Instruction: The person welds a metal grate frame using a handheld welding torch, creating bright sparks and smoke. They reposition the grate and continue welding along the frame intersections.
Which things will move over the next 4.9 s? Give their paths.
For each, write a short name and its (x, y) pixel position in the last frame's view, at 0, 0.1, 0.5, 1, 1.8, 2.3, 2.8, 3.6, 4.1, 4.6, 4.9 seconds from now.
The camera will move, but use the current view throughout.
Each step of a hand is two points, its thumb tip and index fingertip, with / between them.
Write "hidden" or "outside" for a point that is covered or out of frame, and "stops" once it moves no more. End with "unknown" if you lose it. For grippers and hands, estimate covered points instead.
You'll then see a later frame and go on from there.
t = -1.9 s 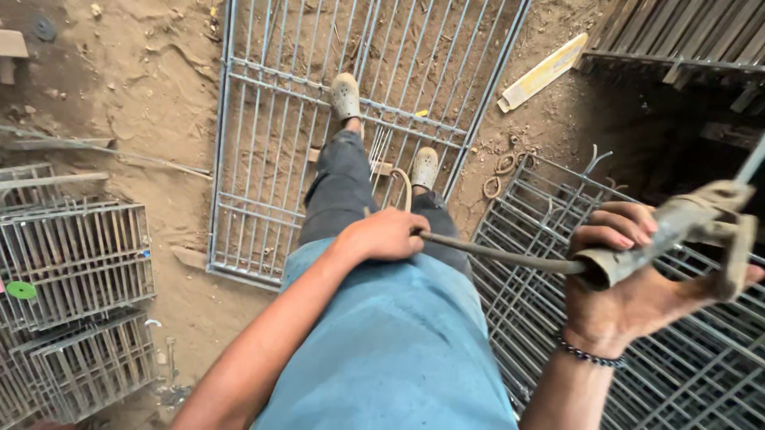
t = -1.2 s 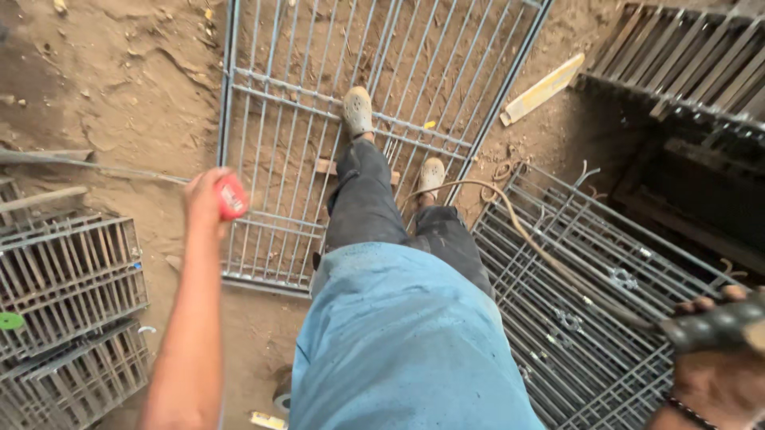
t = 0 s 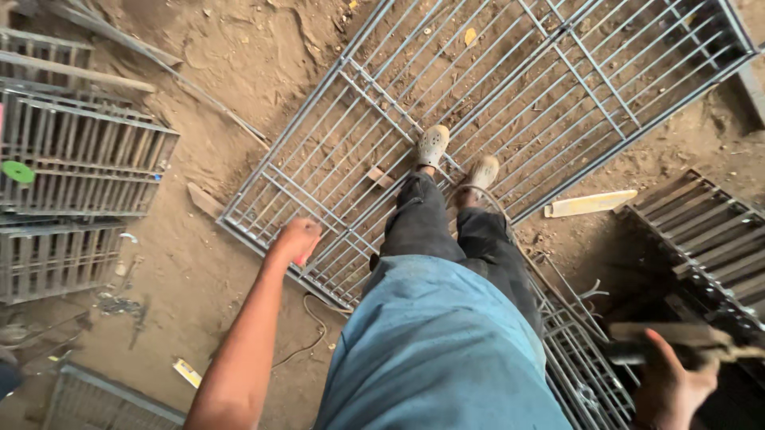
welding electrode holder with rod and cable: (669, 345) (653, 309) (560, 179) (454, 116) (440, 107) (431, 107) (425, 110) (426, 105) (433, 104) (431, 108) (432, 110)
red tape measure: (301, 257) (301, 272) (289, 247) hidden hidden hidden hidden hidden hidden hidden hidden
left hand: (318, 228)/(315, 242) (316, 239)/(315, 252) (300, 246)/(299, 233) (410, 135)/(405, 140) (414, 138)/(416, 138) (417, 132)/(412, 133) (414, 130)/(408, 130) (415, 124)/(413, 126) stops
right hand: (646, 339)/(672, 331) (619, 307)/(650, 300) (542, 197)/(570, 174) (438, 124)/(467, 114) (427, 119)/(451, 100) (417, 120)/(440, 104) (412, 124)/(435, 105) (416, 120)/(437, 101) (420, 118)/(443, 101) (419, 119)/(439, 107) (419, 119)/(441, 107)

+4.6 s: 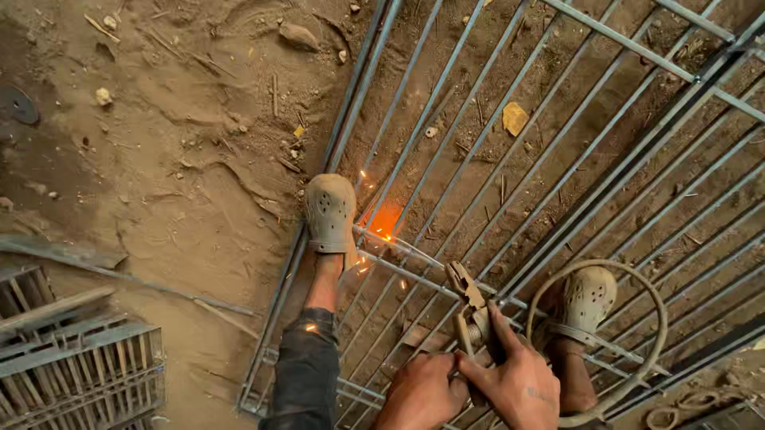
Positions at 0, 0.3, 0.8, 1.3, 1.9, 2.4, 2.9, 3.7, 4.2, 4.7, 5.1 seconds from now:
welding electrode holder with rod and cable: (476, 320) (479, 321) (480, 322) (482, 324) (483, 323) (482, 324) (562, 368) hidden hidden outside outside
left hand: (459, 383)/(457, 372) (460, 382)/(454, 373) (463, 389)/(456, 369) (460, 389)/(453, 373) (463, 386)/(456, 364) (461, 388)/(453, 367) (441, 388)/(450, 365) outside unknown
right hand: (458, 362)/(492, 307) (459, 360)/(496, 302) (460, 358)/(500, 308) (462, 358)/(499, 306) (461, 358)/(499, 310) (462, 357)/(496, 312) (596, 377)/(548, 347) unknown

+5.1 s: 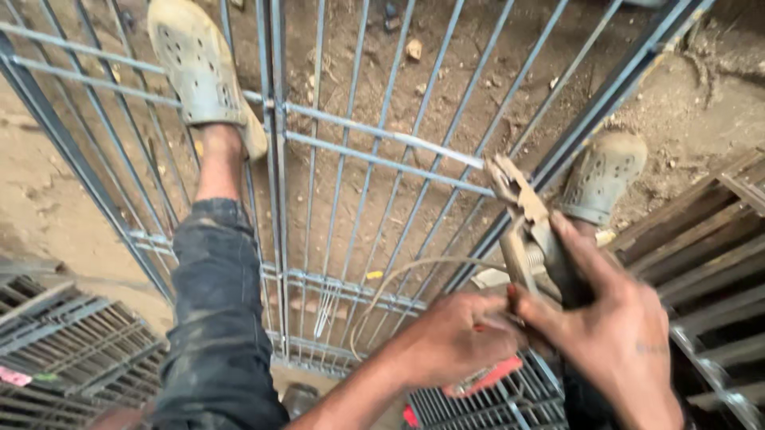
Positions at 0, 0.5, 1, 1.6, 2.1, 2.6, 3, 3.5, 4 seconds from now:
welding electrode holder with rod and cable: (534, 236) (486, 214) (413, 191) (424, 200) (425, 199) (426, 200) (420, 203) (408, 211) (412, 210)
red tape measure: (484, 375) (446, 337) (376, 322) hidden hidden hidden hidden hidden hidden
left hand: (525, 343)/(532, 331) (472, 297)/(484, 298) (405, 262)/(410, 254) (409, 259)/(404, 249) (412, 256)/(406, 249) (411, 260)/(408, 247) (413, 260)/(405, 259) (402, 254)/(396, 257) (405, 255)/(397, 253)
right hand: (519, 306)/(567, 225) (468, 277)/(513, 201) (398, 250)/(431, 171) (405, 246)/(441, 171) (402, 242)/(444, 169) (410, 245)/(451, 177) (400, 247)/(438, 174) (388, 247)/(419, 185) (398, 253)/(429, 182)

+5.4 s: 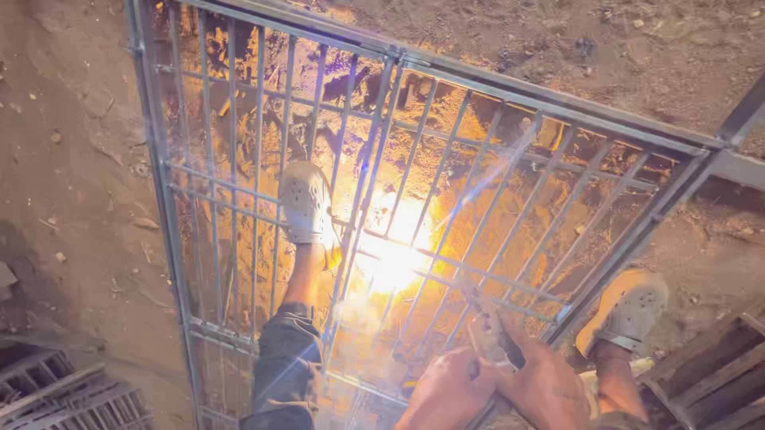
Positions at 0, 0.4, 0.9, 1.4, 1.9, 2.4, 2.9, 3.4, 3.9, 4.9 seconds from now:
welding electrode holder with rod and cable: (490, 328) (494, 331) (495, 327) (495, 327) (501, 321) (504, 328) (505, 320) (504, 321) (529, 328) (532, 330)
left hand: (493, 369)/(482, 366) (492, 374)/(477, 372) (490, 375)/(479, 372) (490, 369)/(476, 369) (490, 369)/(487, 356) (490, 372)/(485, 360) (491, 371)/(490, 359) (492, 373)/(488, 357) (512, 392)/(525, 376) (508, 387)/(516, 369)
right hand: (478, 364)/(504, 312) (485, 367)/(509, 310) (487, 367)/(510, 311) (486, 365)/(509, 307) (488, 356)/(516, 302) (489, 356)/(520, 301) (488, 355)/(517, 299) (490, 357)/(520, 301) (514, 370)/(546, 318) (517, 370)/(549, 319)

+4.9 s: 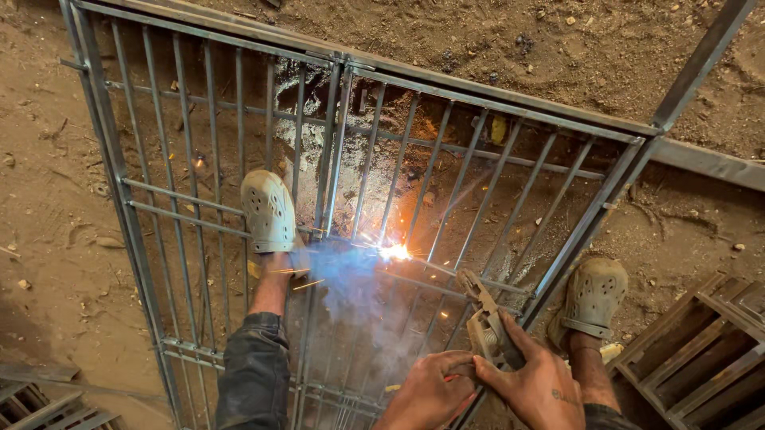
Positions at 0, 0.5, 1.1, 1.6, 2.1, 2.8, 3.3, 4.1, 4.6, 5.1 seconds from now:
welding electrode holder with rod and cable: (490, 325) (490, 327) (476, 337) (477, 337) (477, 338) (477, 337) (491, 341) (498, 341) (499, 341) (500, 333)
red tape measure: (464, 404) hidden hidden (447, 411) (446, 412) (452, 417) (467, 425) stops
left hand: (466, 383)/(476, 364) (464, 381)/(475, 361) (463, 380)/(464, 385) (455, 379)/(466, 379) (459, 375)/(464, 369) (464, 384)/(468, 385) (481, 400)/(493, 392) (475, 390)/(488, 382) (492, 386)/(492, 365) (479, 387)/(488, 379)
right hand: (475, 365)/(507, 313) (475, 363)/(507, 307) (462, 372)/(480, 310) (467, 372)/(486, 314) (467, 371)/(488, 317) (462, 370)/(486, 310) (477, 380)/(504, 323) (488, 375)/(515, 324) (486, 375)/(516, 326) (484, 367)/(516, 314)

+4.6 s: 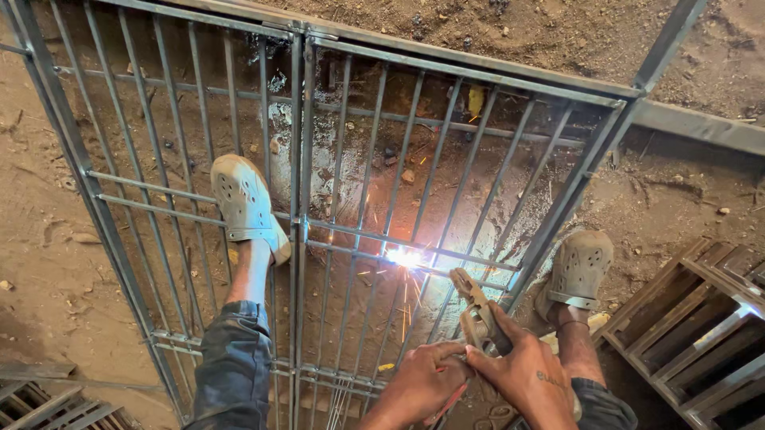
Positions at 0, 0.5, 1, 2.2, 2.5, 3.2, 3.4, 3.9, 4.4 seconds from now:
welding electrode holder with rod and cable: (480, 319) (481, 310) (489, 309) (492, 309) (507, 310) (519, 313) (521, 314) (523, 314) (514, 315)
red tape measure: (453, 400) (451, 398) (447, 395) (445, 392) (450, 399) (449, 394) (447, 395) (443, 392) (435, 389)
left hand: (472, 365)/(473, 344) (460, 366)/(470, 357) (457, 368)/(468, 361) (453, 361)/(466, 353) (463, 369)/(473, 366) (458, 368)/(465, 374) (460, 367)/(468, 369) (449, 366)/(460, 370) (451, 354)/(460, 356)
right hand: (468, 354)/(498, 302) (465, 346)/(497, 291) (475, 345)/(506, 294) (479, 344)/(513, 299) (495, 344)/(531, 299) (504, 345)/(532, 287) (504, 342)/(540, 294) (504, 342)/(540, 297) (494, 336)/(527, 297)

